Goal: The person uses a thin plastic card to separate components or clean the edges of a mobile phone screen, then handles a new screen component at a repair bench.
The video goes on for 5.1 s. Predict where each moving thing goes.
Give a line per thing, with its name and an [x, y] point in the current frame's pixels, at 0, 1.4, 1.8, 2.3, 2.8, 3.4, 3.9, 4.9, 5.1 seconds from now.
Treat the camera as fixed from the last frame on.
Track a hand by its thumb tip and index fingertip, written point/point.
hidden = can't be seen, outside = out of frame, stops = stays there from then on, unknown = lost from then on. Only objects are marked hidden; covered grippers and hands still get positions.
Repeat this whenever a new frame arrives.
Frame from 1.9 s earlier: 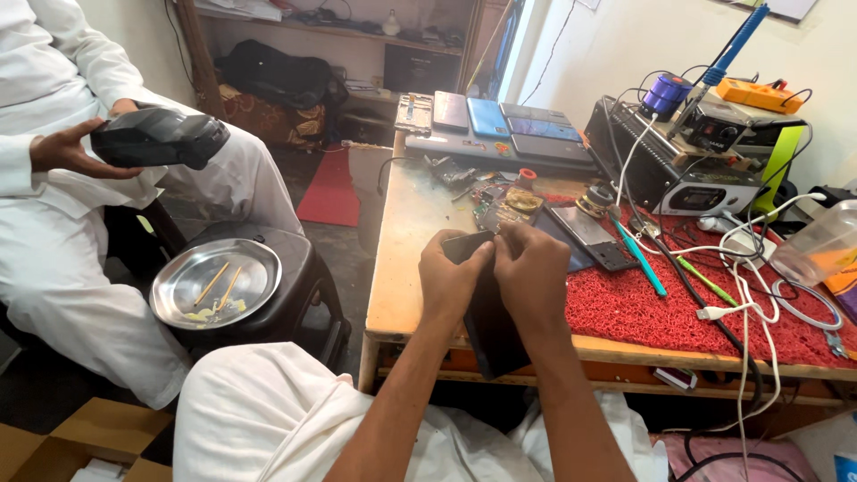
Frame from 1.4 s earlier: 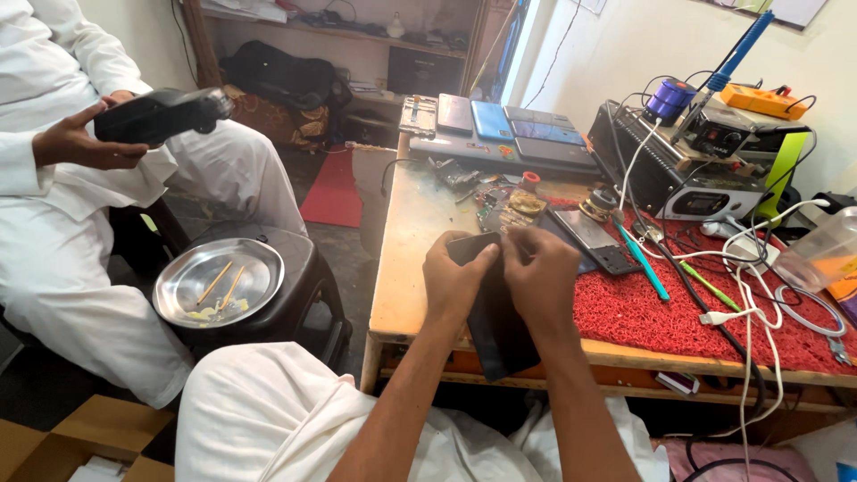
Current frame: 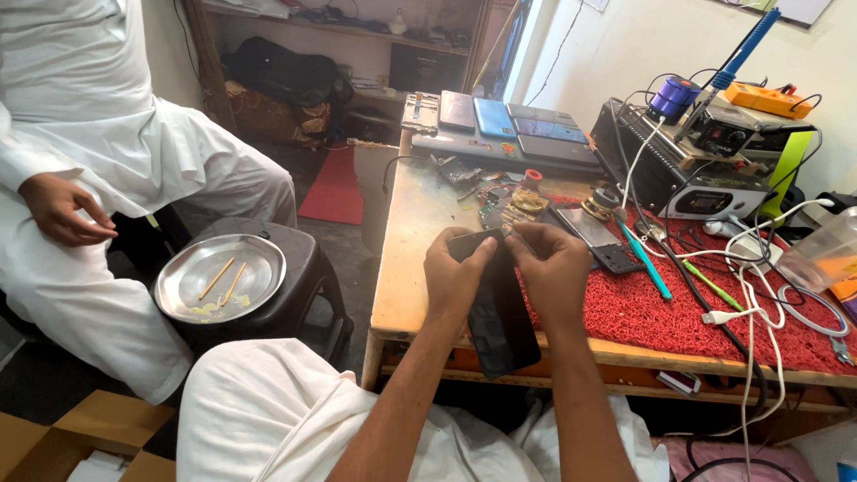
small thin silvery card: hidden hidden hidden hidden [517, 272] [519, 276] [520, 285] [523, 298] [524, 304]
right hand: [509, 237]/[514, 223] [512, 254]/[516, 243] [516, 260]/[519, 249] [514, 264]/[520, 253] [514, 267]/[520, 254] [516, 275]/[522, 260] [517, 281]/[522, 268] [519, 296]/[526, 282] [522, 304]/[527, 289]

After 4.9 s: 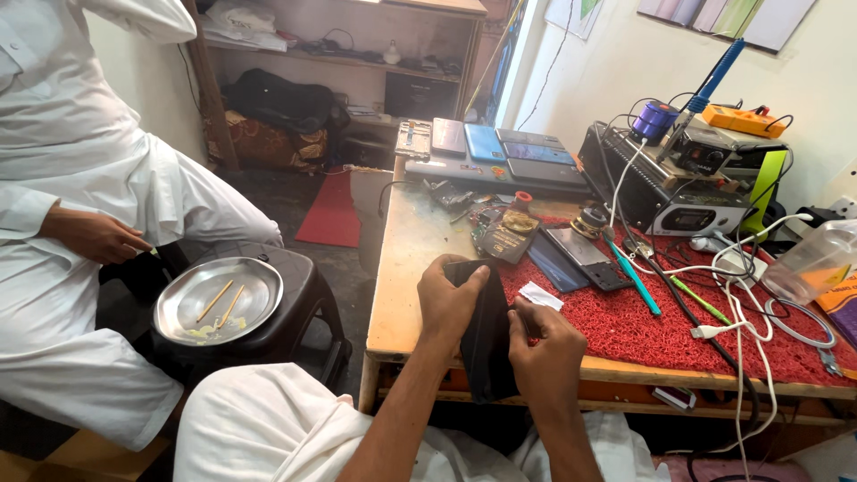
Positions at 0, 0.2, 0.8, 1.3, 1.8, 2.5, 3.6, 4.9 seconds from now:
small thin silvery card: [516, 315] [517, 320] [520, 332] [528, 351] [535, 369] [542, 387] [501, 240] [509, 248]
right hand: [512, 312]/[518, 298] [515, 320]/[519, 306] [520, 338]/[522, 315] [531, 364]/[529, 332] [538, 383]/[537, 353] [547, 398]/[545, 366] [498, 247]/[511, 229] [505, 257]/[508, 239]

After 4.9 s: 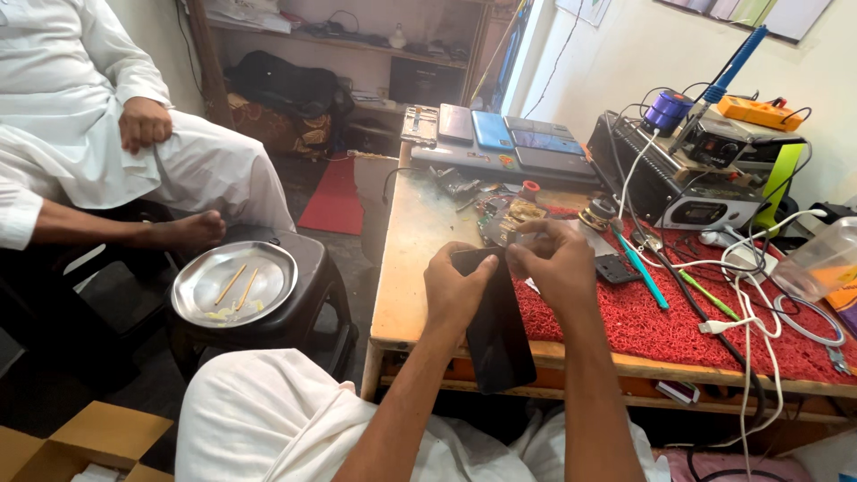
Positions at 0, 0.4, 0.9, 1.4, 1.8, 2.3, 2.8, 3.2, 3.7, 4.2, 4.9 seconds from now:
small thin silvery card: [517, 240] [520, 251] [527, 273] [536, 318] [548, 353] [550, 362] [552, 371] stops
right hand: [512, 249]/[516, 231] [515, 262]/[524, 245] [521, 282]/[530, 267] [534, 327]/[540, 310] [546, 359]/[552, 341] [549, 365]/[559, 349] [547, 369]/[561, 359] [548, 368]/[560, 359] [551, 372]/[564, 362] [547, 376]/[565, 370] [546, 374]/[564, 370]

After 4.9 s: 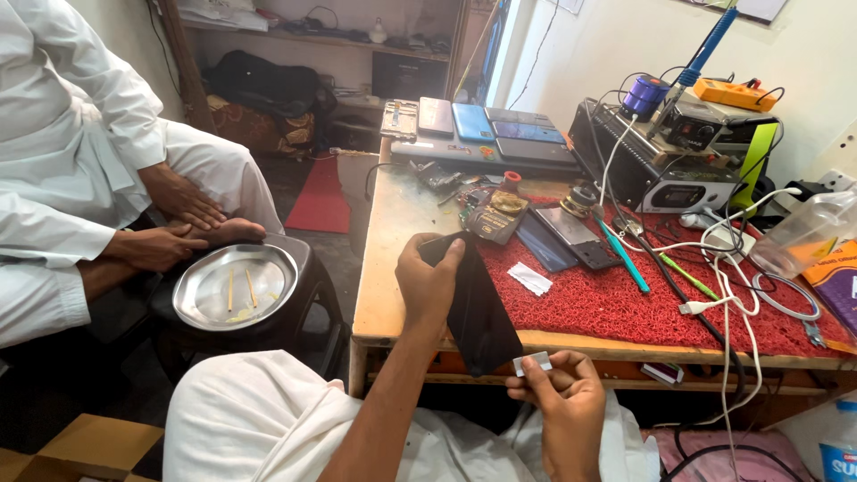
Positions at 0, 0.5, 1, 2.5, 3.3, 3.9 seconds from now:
black smartphone: [475, 304] [474, 302] [473, 300] [473, 305] [445, 284] [488, 279]
small thin silvery card: [532, 363] [521, 365] [503, 372] [513, 257] [515, 273] [499, 188]
left hand: [458, 241]/[449, 242] [454, 240]/[444, 241] [452, 240]/[442, 240] [457, 243]/[448, 243] [407, 236]/[402, 237] [502, 272]/[491, 247]
right hand: [530, 362]/[548, 357] [520, 361]/[537, 359] [502, 367]/[517, 365] [501, 262]/[521, 242] [499, 253]/[507, 252] [474, 186]/[473, 174]

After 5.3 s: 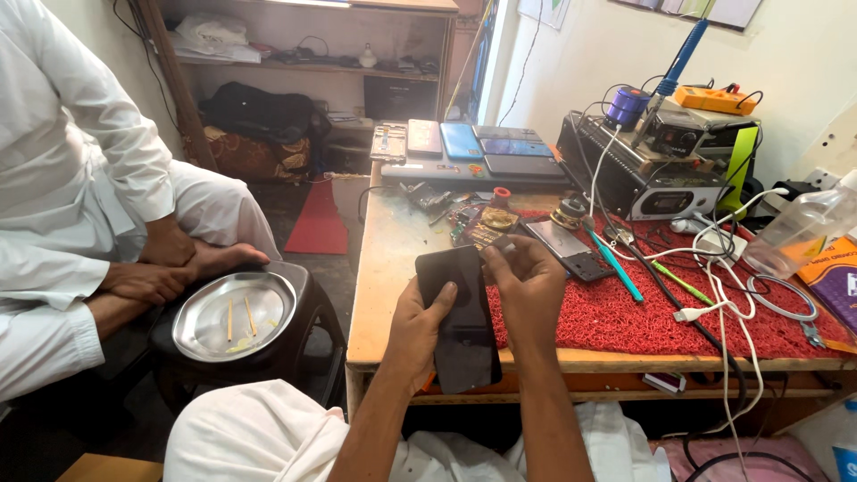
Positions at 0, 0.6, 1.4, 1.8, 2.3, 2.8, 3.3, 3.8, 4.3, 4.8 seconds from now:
small thin silvery card: [501, 248] [500, 249] [497, 245] [494, 246] [487, 247] [494, 260] [495, 269] [495, 285] [495, 303] [496, 316]
right hand: [488, 247]/[497, 237] [490, 251]/[497, 244] [486, 249]/[494, 241] [485, 251]/[491, 240] [479, 252]/[487, 242] [485, 263]/[494, 259] [483, 273]/[494, 269] [482, 288]/[494, 284] [482, 310]/[495, 301] [485, 328]/[497, 319]

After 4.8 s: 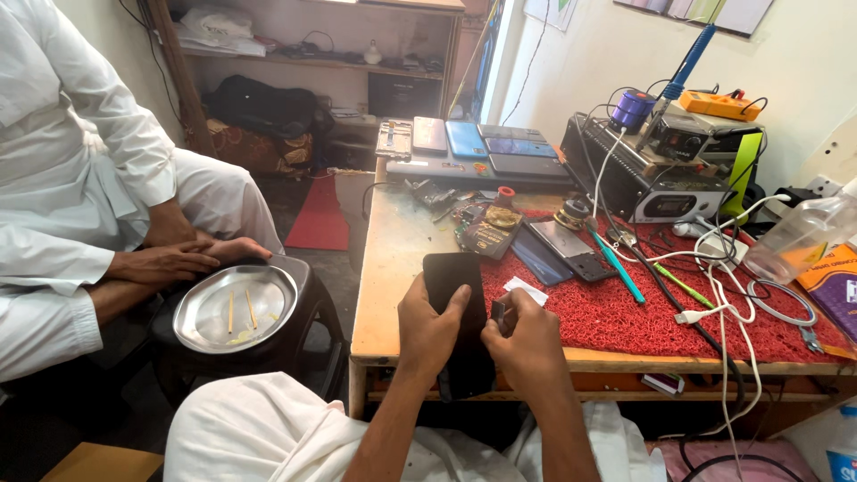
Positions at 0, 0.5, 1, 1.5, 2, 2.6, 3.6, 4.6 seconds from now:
small thin silvery card: [499, 311] [501, 318] [508, 328] [504, 349] [507, 359] [509, 367] [514, 376] [498, 392]
right hand: [488, 323]/[500, 314] [491, 328]/[502, 318] [495, 337]/[501, 330] [497, 356]/[504, 350] [498, 367]/[505, 360] [498, 376]/[503, 366] [508, 374]/[509, 376] [499, 388]/[501, 391]

